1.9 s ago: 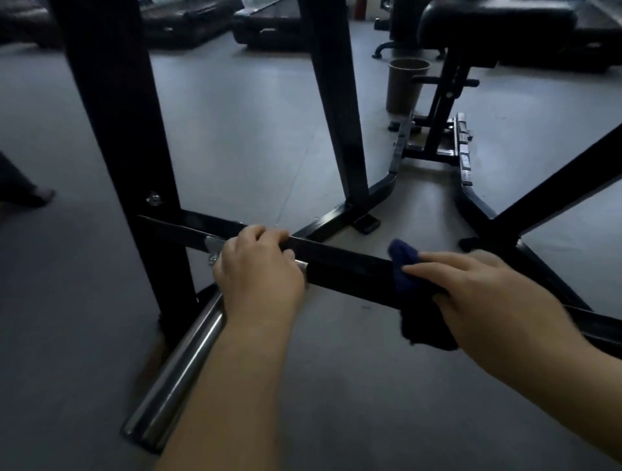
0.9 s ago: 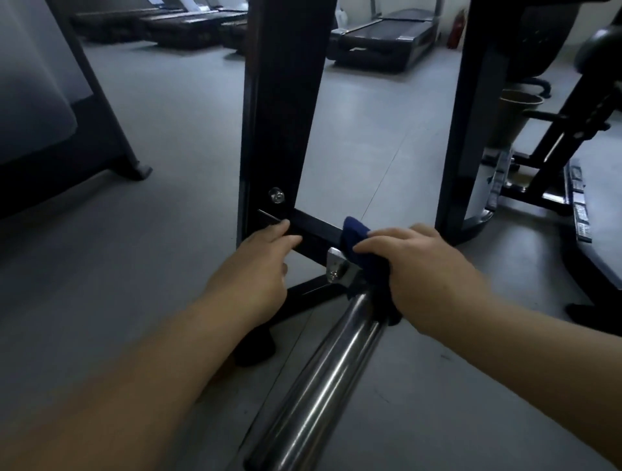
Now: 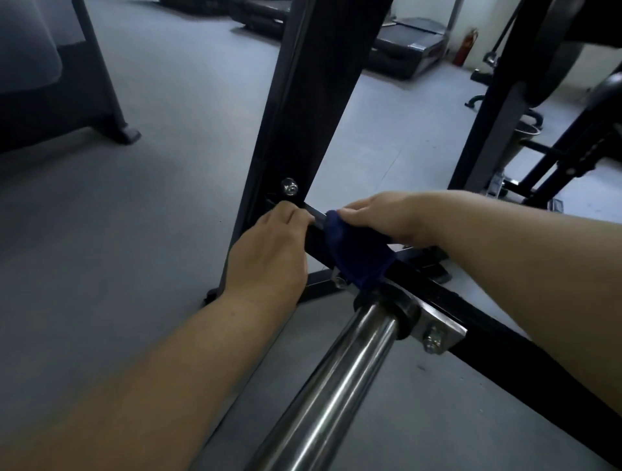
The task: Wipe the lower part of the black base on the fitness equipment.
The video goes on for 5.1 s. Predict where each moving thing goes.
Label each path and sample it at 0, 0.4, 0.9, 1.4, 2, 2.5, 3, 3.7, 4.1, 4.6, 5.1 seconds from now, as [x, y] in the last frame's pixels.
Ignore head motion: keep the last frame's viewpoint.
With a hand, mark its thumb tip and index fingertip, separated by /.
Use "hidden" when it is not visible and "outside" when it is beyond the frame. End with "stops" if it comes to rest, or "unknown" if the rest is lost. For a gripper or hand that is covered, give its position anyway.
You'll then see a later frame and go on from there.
dark blue cleaning cloth: [358, 251] [342, 241] [445, 291] [493, 330] outside outside outside outside outside hidden outside
left hand: [300, 234]/[311, 210] [296, 249]/[308, 214] [403, 269]/[358, 268] [448, 291]/[418, 286] [528, 352]/[493, 327] outside outside outside outside outside outside
right hand: [337, 216]/[330, 229] [328, 217]/[315, 212] [409, 260]/[422, 283] [471, 292]/[454, 295] outside outside outside outside outside unknown

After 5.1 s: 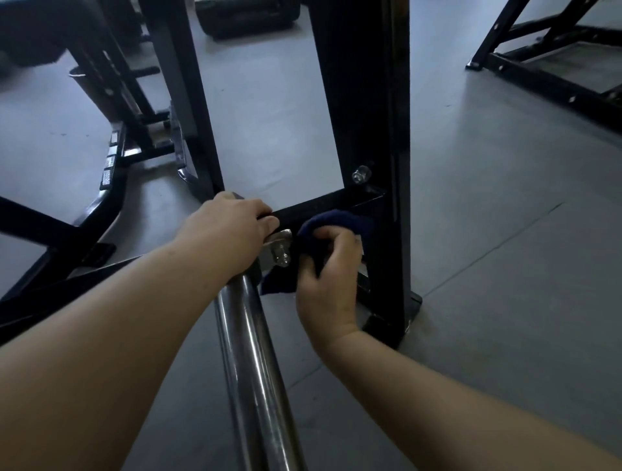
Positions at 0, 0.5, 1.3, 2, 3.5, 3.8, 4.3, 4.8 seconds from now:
dark blue cleaning cloth: [321, 238] [354, 243] [395, 190] [212, 236] outside outside outside outside
left hand: [277, 211]/[271, 204] [272, 210]/[269, 203] [270, 214]/[267, 202] [85, 282]/[116, 258] outside outside outside outside
right hand: [303, 256]/[313, 232] [363, 233]/[367, 227] [403, 172]/[411, 152] [253, 238]/[213, 240] outside [29, 342]/outside outside outside

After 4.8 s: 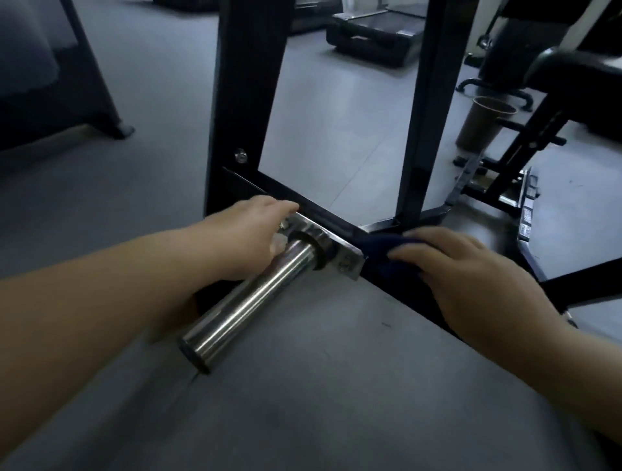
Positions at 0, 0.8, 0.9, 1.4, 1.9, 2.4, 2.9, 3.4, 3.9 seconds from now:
dark blue cleaning cloth: [387, 253] [244, 207] [244, 214] [234, 163] [215, 167] [201, 209] [184, 176] [216, 138] [218, 189]
left hand: [287, 240]/[300, 205] [269, 262]/[277, 254] [249, 264]/[260, 252] [230, 171]/[221, 140] [212, 181]/[210, 163] [196, 225]/[192, 210] [196, 197]/[189, 183] [219, 168]/[194, 127] [218, 216]/[200, 184]
right hand: [418, 292]/[390, 259] [276, 214]/[242, 207] [270, 219]/[240, 219] [254, 165]/[250, 133] [272, 205]/[277, 167] [272, 206]/[278, 170] [273, 207]/[279, 171] [275, 209]/[280, 176] [265, 202]/[276, 159]

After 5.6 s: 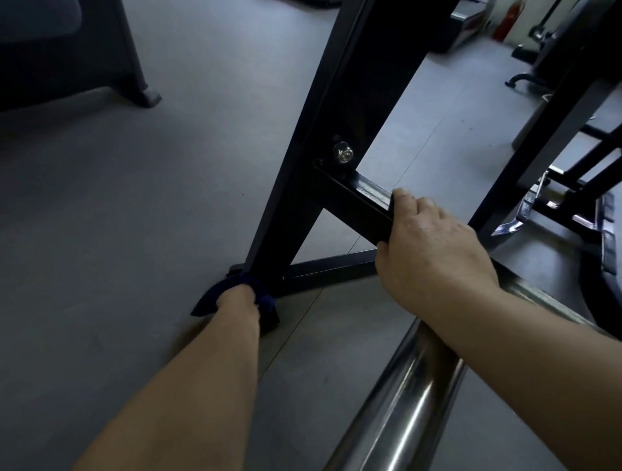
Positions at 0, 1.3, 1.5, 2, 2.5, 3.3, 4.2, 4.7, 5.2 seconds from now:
dark blue cleaning cloth: [238, 291] outside outside outside hidden hidden hidden outside outside
left hand: [279, 278]/[268, 279] outside outside outside outside unknown
right hand: [384, 237]/[398, 184] outside outside outside unknown

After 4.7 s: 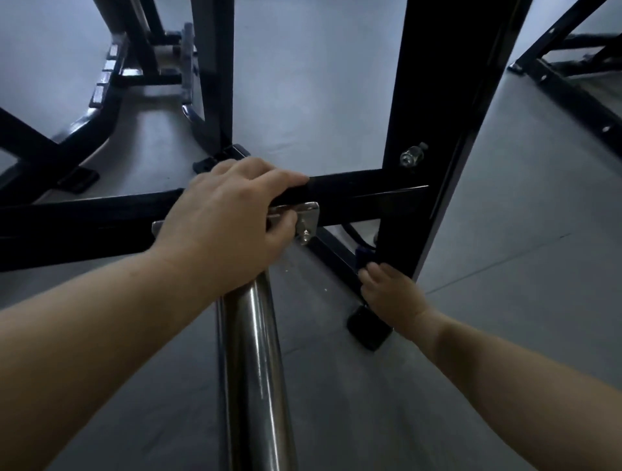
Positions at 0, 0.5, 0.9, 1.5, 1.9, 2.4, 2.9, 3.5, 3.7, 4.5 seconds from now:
dark blue cleaning cloth: [366, 258] [349, 257] [333, 277] [323, 244] [352, 259] [406, 302] [400, 323] [361, 324] [359, 325] [411, 297]
left hand: [297, 203]/[310, 162] [300, 199]/[310, 168] [282, 201]/[302, 171] [282, 204]/[305, 171] [291, 205]/[310, 172] [342, 267]/[364, 235] [392, 251]/[415, 177] [367, 260]/[398, 194] [365, 258]/[396, 193] [357, 273]/[386, 218]
right hand: [379, 292]/[379, 293] [339, 279]/[333, 260] [340, 296]/[334, 290] [329, 275]/[320, 262] [372, 302]/[368, 293] [406, 336]/[400, 329] [406, 338]/[404, 316] [371, 332]/[365, 303] [372, 341]/[361, 307] [409, 297]/[408, 286]

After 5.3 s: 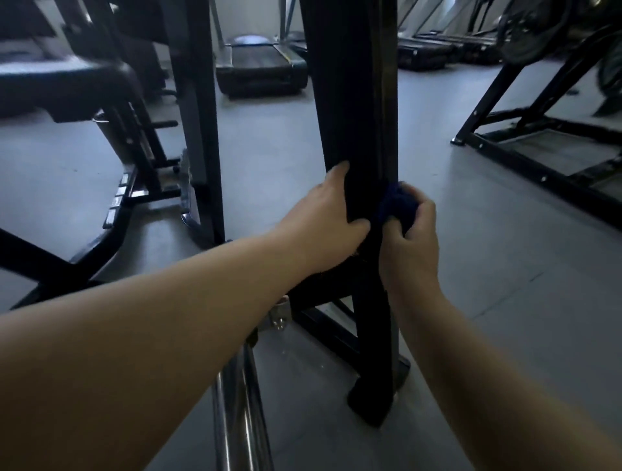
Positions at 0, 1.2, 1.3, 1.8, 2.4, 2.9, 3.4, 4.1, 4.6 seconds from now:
dark blue cleaning cloth: [397, 207] [400, 207] [406, 270] [401, 313] [398, 363] [394, 362] [402, 372] [332, 335] [322, 313]
left hand: [368, 221]/[347, 161] [349, 252]/[365, 210] [358, 270]/[380, 250] [394, 321]/[422, 296] [382, 333]/[413, 308] [382, 344]/[402, 322] [371, 350]/[401, 326] [299, 303]/[306, 259] [296, 312]/[302, 266]
right hand: [390, 219]/[397, 187] [408, 223]/[409, 191] [406, 269]/[392, 247] [407, 314]/[390, 295] [400, 387]/[389, 377] [397, 378]/[385, 361] [398, 383]/[392, 374] [334, 351]/[330, 331] [316, 341]/[309, 307]

